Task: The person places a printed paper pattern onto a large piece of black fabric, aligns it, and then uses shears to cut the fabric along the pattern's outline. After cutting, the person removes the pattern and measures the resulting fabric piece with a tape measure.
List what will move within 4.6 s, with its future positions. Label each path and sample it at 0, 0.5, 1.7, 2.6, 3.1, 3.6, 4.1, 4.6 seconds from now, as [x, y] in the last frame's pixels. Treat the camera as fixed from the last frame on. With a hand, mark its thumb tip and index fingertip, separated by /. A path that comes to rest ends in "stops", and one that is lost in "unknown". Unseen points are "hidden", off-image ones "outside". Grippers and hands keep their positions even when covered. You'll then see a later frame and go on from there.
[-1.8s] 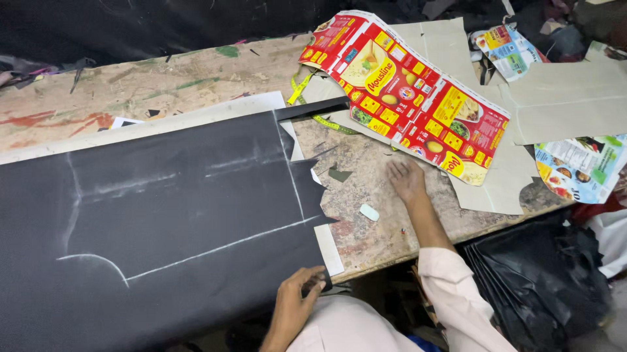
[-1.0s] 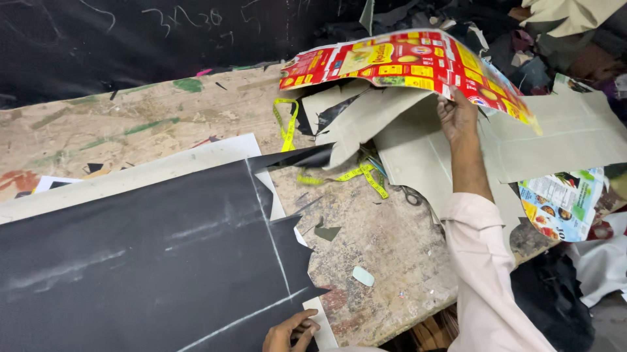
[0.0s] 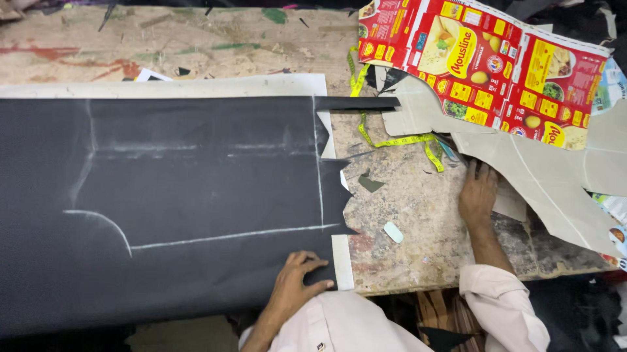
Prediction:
large metal shears: [462, 178] [460, 186] [335, 280] [325, 274] [325, 270] [325, 266] [321, 244] [319, 228]
large black fabric sheet: [167, 205] [167, 205] [158, 210] [171, 205] [194, 197] stops
grey cardboard pattern piece: [534, 181] [525, 192] stops
left hand: [332, 288]/[324, 263] [334, 277]/[322, 250] [319, 258]/[317, 249] [313, 254]/[313, 245] [301, 203]/[304, 193] [307, 125]/[308, 99] [305, 123]/[307, 100] [300, 108]/[305, 88]
right hand: [469, 176]/[476, 154] [449, 203]/[469, 195] [337, 320]/[343, 325] [318, 310]/[324, 317] [316, 311]/[320, 317] [320, 298]/[325, 312] [310, 277]/[322, 283] [310, 254]/[319, 267]

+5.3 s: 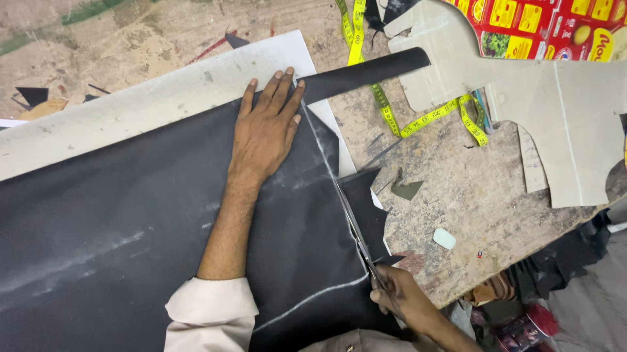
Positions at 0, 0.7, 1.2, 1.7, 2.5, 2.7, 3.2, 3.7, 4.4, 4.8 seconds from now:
large metal shears: [360, 244] [348, 218] [341, 200] [333, 178] [319, 143] [319, 143] [398, 187] [447, 274] [463, 231] [425, 225]
large black fabric sheet: [176, 240] [176, 240] [176, 240] [176, 240] [176, 240] [176, 240] [176, 240] [176, 240] [124, 276] [145, 259]
black fabric offcut strip: [365, 74] [365, 74] [365, 74] [365, 74] [365, 74] [365, 74] [391, 46] [412, 39] stops
left hand: [301, 117]/[301, 84] [294, 116]/[298, 81] [289, 112]/[289, 76] [286, 110]/[283, 73] [284, 107]/[272, 67] [284, 106]/[272, 68] [298, 112]/[287, 71] [416, 344]/[390, 315] [407, 287]/[402, 284] [406, 272]/[391, 281]
right hand: [367, 295]/[376, 293] [352, 261]/[363, 266] [344, 236]/[356, 243] [335, 213]/[346, 226] [323, 175]/[335, 191] [320, 178]/[336, 192] [415, 215]/[415, 226] [474, 304]/[485, 302] [504, 239]/[503, 225] [464, 234]/[458, 214]

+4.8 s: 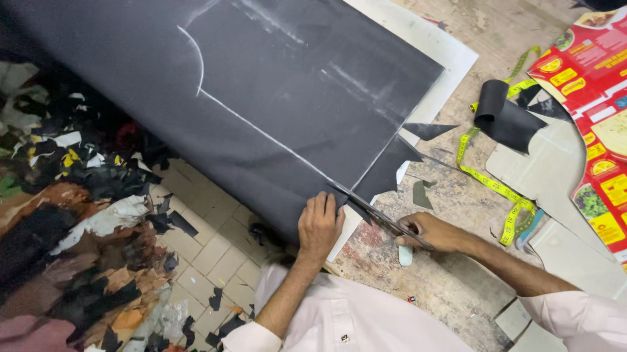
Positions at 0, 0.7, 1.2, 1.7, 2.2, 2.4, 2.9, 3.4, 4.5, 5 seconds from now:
large metal shears: [382, 217] [379, 215] [351, 191] [338, 177] [313, 155] [313, 154] [292, 138] [273, 126] [234, 100] [240, 104]
large black fabric sheet: [245, 88] [251, 93] [251, 96] [266, 97] [268, 97] [267, 90] [266, 86] [256, 78] [230, 63] [226, 54]
left hand: [341, 208]/[330, 194] [327, 200]/[327, 194] [326, 200]/[325, 192] [323, 200]/[322, 190] [318, 198]/[318, 190] [315, 196]/[315, 187] [312, 195]/[313, 187] [307, 194]/[310, 184] stops
right hand: [396, 245]/[408, 243] [397, 240]/[405, 242] [366, 214]/[380, 218] [349, 194]/[365, 201] [332, 172]/[350, 183] [326, 174]/[343, 178] [306, 151]/[324, 159] [284, 138]/[303, 147] [243, 113]/[269, 122] [242, 119]/[270, 122]

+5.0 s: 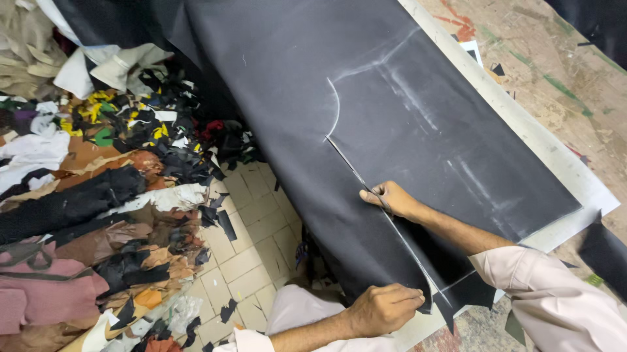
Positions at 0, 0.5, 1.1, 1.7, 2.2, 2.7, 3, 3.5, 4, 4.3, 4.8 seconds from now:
large metal shears: [362, 181] [360, 183] [347, 186] [294, 199] [295, 155] [311, 157] [318, 157] [317, 158] [328, 134] [339, 134] [337, 115]
large black fabric sheet: [353, 122] [351, 122] [304, 57] [293, 45] [293, 45] [294, 45] [298, 54] [309, 55] [298, 55] stops
left hand: [414, 307]/[419, 299] [338, 277]/[333, 279] outside [287, 143]/[297, 128] [282, 135]/[296, 124] [285, 133]/[295, 121] [288, 138]/[294, 127] [287, 140]/[292, 134] [287, 136]/[294, 131] stops
right hand: [360, 195]/[383, 206] [360, 195]/[378, 207] [336, 208]/[355, 215] [277, 218]/[278, 232] [281, 168]/[272, 181] [300, 174]/[294, 189] [314, 176]/[311, 194] [311, 175]/[309, 194] [330, 147]/[325, 166] [342, 148]/[348, 167] [346, 125]/[350, 146]

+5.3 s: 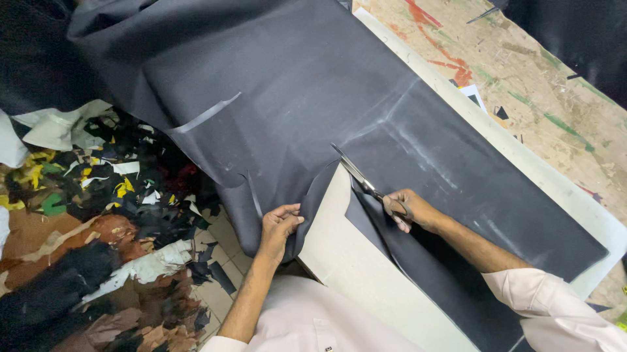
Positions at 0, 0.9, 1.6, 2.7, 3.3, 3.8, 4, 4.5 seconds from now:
large metal shears: [368, 186] [362, 195] [283, 205] [282, 168] [297, 153] [303, 148] [304, 145] [307, 143]
large black fabric sheet: [304, 122] [310, 104] [295, 94] [312, 92] [317, 92] [320, 97] stops
left hand: [300, 218]/[301, 207] [305, 146]/[315, 127] [288, 142]/[306, 138] [286, 139]/[304, 137] [285, 137]/[303, 135] [283, 139]/[300, 136] stops
right hand: [382, 201]/[393, 215] [362, 222]/[383, 228] [265, 226]/[260, 242] [252, 174]/[249, 181] [271, 156]/[264, 165] [277, 147]/[268, 156] [280, 144]/[272, 150] [282, 142]/[273, 147]

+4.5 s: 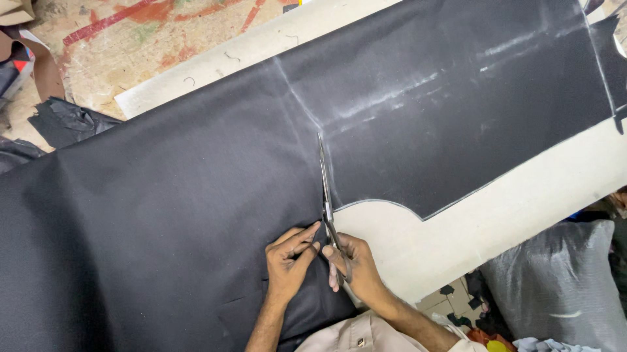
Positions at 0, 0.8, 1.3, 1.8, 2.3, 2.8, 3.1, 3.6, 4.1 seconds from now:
large metal shears: [328, 210] [327, 212] [347, 185] [354, 166] [338, 163] [332, 155] [316, 140] [315, 136] [297, 112]
right hand: [326, 247]/[323, 256] [324, 245]/[323, 256] [368, 210]/[371, 230] [372, 194]/[388, 203] [351, 189]/[364, 201] [341, 179]/[356, 192] [319, 161]/[334, 176] [313, 153]/[326, 172] [302, 134]/[319, 157]

